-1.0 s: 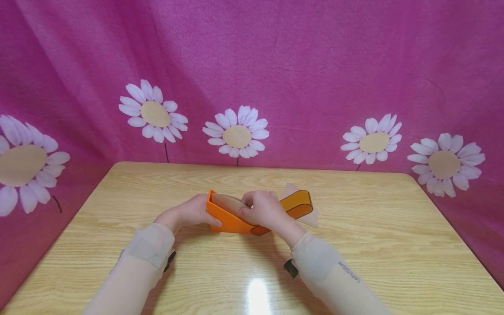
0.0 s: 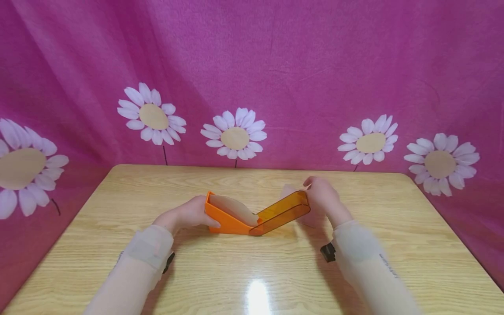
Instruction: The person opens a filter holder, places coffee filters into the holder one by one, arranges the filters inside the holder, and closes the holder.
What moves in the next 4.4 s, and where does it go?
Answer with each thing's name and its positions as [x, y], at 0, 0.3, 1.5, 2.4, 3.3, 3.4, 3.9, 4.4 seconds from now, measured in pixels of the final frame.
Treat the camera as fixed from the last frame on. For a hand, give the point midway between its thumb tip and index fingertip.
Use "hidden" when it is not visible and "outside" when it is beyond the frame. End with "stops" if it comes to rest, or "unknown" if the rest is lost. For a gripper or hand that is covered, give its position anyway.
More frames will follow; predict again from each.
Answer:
brown paper coffee filter: [299, 207] [299, 207] [297, 195] [302, 179] [292, 164] [288, 162] [272, 163] [255, 177]
right hand: [306, 186] [308, 199] [314, 197] [312, 180] [303, 167] [300, 166] [285, 167] [270, 181]

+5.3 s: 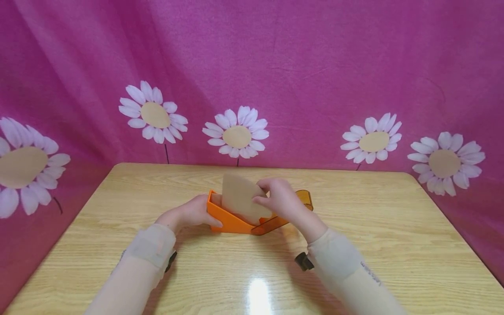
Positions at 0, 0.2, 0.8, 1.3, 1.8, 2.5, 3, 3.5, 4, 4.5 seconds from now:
brown paper coffee filter: [243, 197] [240, 200] [235, 204] stops
right hand: [259, 198] [257, 200] [254, 207] [251, 210] [249, 212] [246, 215] [248, 215] [251, 207] [274, 198] [294, 203]

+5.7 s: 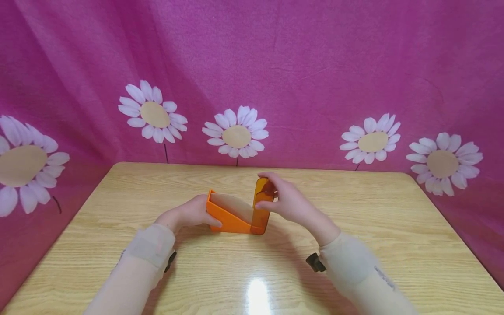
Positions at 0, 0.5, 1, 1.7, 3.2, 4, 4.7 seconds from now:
orange filter holder with hinged translucent lid: [236, 218] [236, 217] [235, 216] [234, 214] [233, 214] [237, 211] [263, 195]
left hand: [229, 213] [230, 213] [231, 213] [230, 212] [230, 212] [235, 210] [258, 192]
right hand: [260, 189] [249, 193] [239, 196] [234, 199] [230, 201] [238, 200] [268, 187]

